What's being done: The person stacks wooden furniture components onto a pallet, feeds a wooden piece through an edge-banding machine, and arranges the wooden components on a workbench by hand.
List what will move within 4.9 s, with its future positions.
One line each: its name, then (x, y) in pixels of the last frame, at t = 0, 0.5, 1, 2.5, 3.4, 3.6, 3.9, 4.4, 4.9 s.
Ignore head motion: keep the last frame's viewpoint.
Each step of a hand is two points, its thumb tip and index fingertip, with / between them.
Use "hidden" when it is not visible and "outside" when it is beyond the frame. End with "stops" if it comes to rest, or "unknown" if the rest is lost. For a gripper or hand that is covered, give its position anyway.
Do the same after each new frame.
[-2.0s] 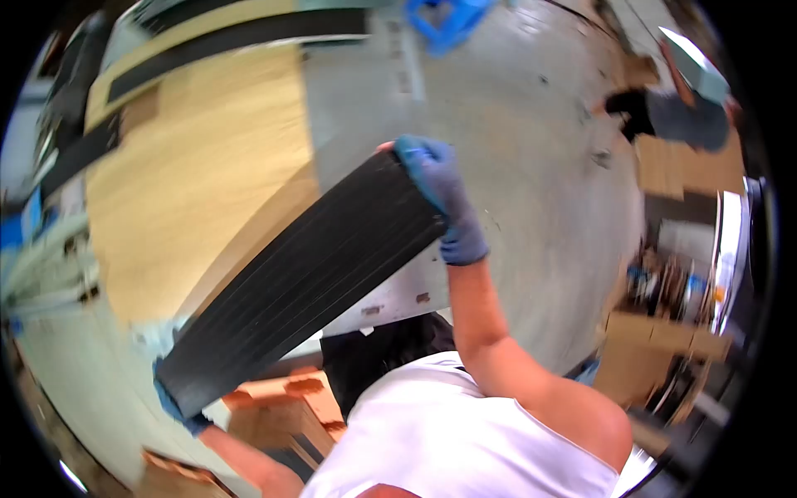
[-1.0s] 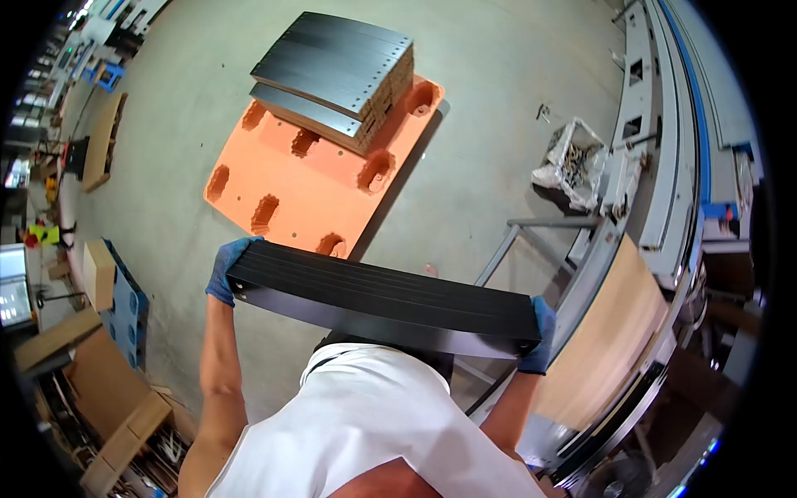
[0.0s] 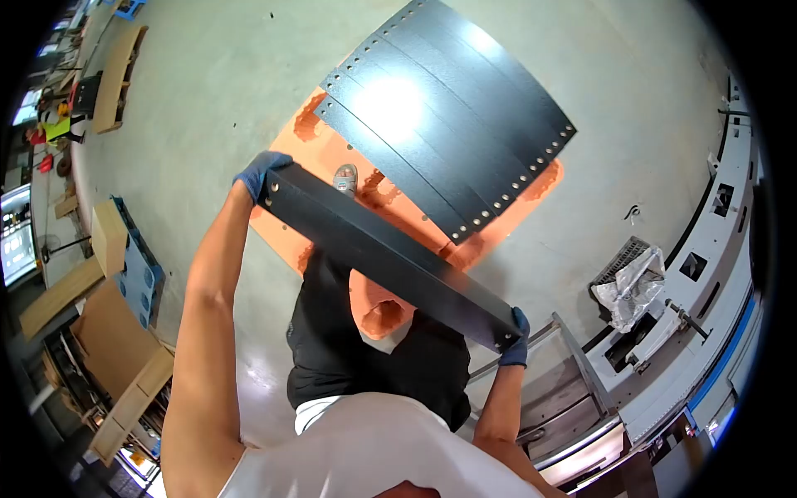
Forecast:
stack of black boards: (392, 259) (383, 197) (389, 200) (385, 175) (400, 179) stops
black drilled board: hidden hidden hidden (388, 145) (370, 174) (341, 188) (346, 216) (379, 191) (382, 188)
left hand: (290, 159)/(293, 168) (314, 95)/(314, 102) (308, 121)/(322, 125) (359, 144)/(373, 144) (350, 155)/(361, 154) (326, 183)/(338, 178) (330, 204)/(335, 198) (367, 181)/(373, 184) (367, 178)/(371, 184)
right hand: (517, 309)/(508, 306) (487, 243)/(473, 239) (488, 238)/(470, 234) (425, 209)/(442, 179) (389, 236)/(415, 207) (378, 257)/(398, 225) (405, 285)/(405, 278) (428, 246)/(428, 238) (430, 240)/(431, 232)

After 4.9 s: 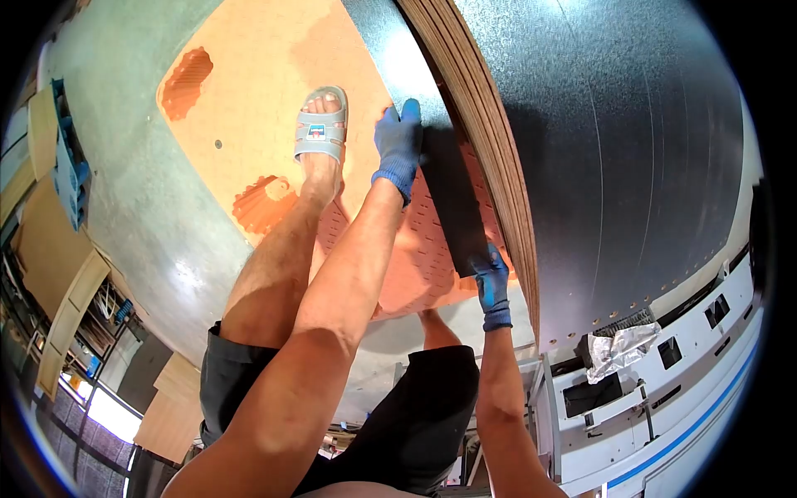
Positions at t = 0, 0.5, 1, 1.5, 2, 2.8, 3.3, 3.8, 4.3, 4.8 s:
black drilled board: (433, 134) (445, 132) (452, 148) stops
left hand: (411, 101)/(409, 113) (418, 101)/(416, 111) (420, 99)/(412, 114) (432, 312)/(427, 314) (473, 484)/(470, 468) (352, 492)/(347, 490) outside outside outside outside
right hand: (476, 257)/(480, 242) (492, 259)/(484, 254) (492, 246)/(486, 247) (512, 383)/(506, 371) (525, 460)/(526, 461) (420, 496)/(412, 493) outside outside outside outside

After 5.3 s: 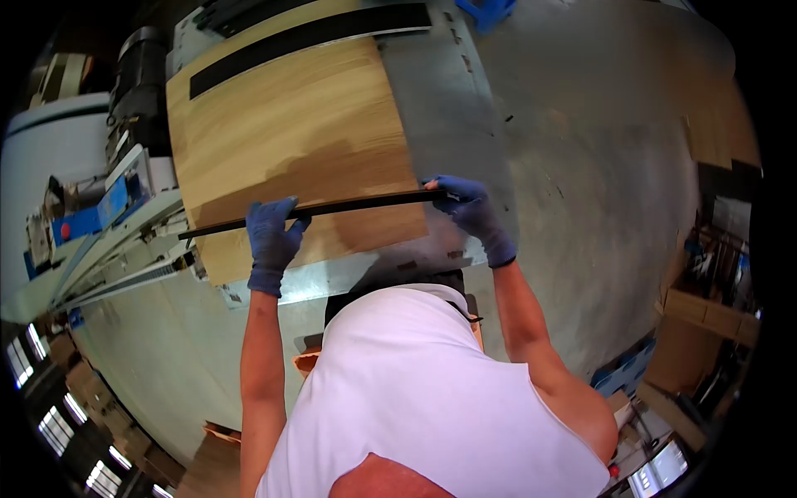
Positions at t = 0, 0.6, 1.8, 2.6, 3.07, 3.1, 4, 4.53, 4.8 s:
black drilled board: (314, 209) (304, 227) (315, 207) (300, 196) stops
black board with raw edge: (305, 35) (305, 35) (305, 35) (288, 44) (314, 52) (314, 53) (294, 270) (215, 380) (208, 397)
left hand: (304, 218)/(295, 200) (317, 234)/(301, 214) (304, 232)/(280, 211) (295, 238)/(275, 219) (292, 239)/(276, 219) (292, 239)/(276, 220) (269, 344)/(283, 307) (200, 418)/(190, 393) (194, 432)/(179, 410)
right hand: (439, 199)/(432, 185) (445, 199)/(437, 187) (376, 212)/(373, 176) (336, 47)/(329, 11) (351, 78)/(349, 50) (354, 82)/(354, 56) (340, 356)/(327, 334) (252, 426)/(232, 406) (233, 418)/(215, 403)

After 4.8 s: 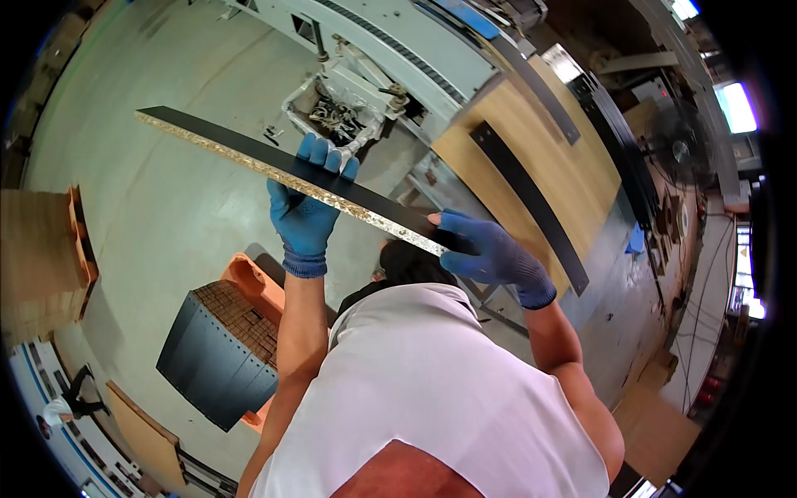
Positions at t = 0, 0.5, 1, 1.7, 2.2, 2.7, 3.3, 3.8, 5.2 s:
black board with raw edge: (321, 187) (187, 100) (108, 114) (66, 76) (61, 76) (74, 48) (88, 25) (93, 9) hidden
left hand: (268, 180)/(313, 136) (164, 120)/(182, 106) (118, 104)/(122, 98) (77, 69)/(79, 69) (70, 68)/(69, 70) (80, 47)/(79, 48) (86, 31)/(86, 29) (92, 14)/(94, 11) outside
right hand: (449, 259)/(434, 217) (311, 101)/(304, 92) (207, 78)/(209, 79) (130, 48)/(132, 49) (136, 35)/(138, 33) (135, 28)/(136, 25) (102, 1)/(98, 10) outside unknown

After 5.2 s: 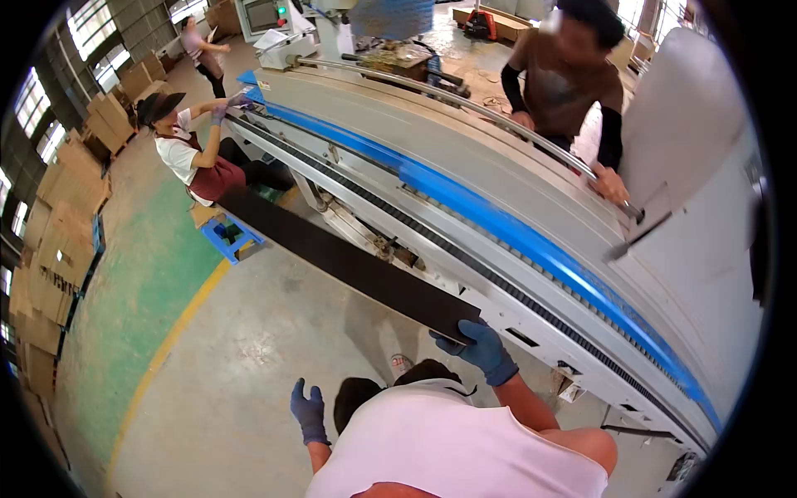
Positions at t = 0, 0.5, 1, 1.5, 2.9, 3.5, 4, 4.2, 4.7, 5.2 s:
black board with raw edge: (349, 264) (271, 169) (240, 135) (224, 111) hidden hidden hidden hidden hidden hidden
left hand: (314, 387)/(301, 379) (247, 275)/(243, 269) (229, 230)/(227, 228) (232, 204)/(233, 204) (354, 277)/(351, 277) (457, 329)/(451, 326) (523, 387)/(519, 386) (555, 414)/(551, 410) (614, 448)/(612, 448) (648, 465)/(647, 465)
right hand: (464, 323)/(447, 310) (328, 218)/(325, 212) (272, 165)/(271, 162) (256, 143)/(258, 147) (362, 395)/(370, 399) (424, 435)/(425, 435) outside unknown

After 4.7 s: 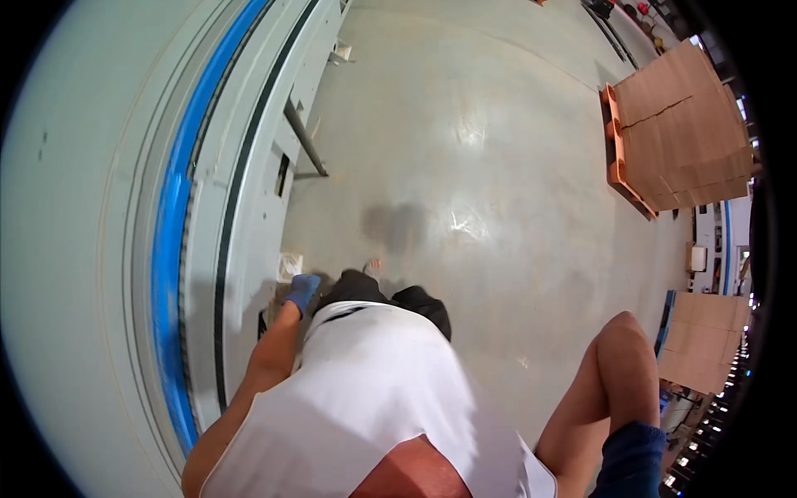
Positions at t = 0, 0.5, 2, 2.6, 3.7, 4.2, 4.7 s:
left hand: (320, 280)/(319, 285) (352, 129)/(352, 133) outside outside outside outside outside

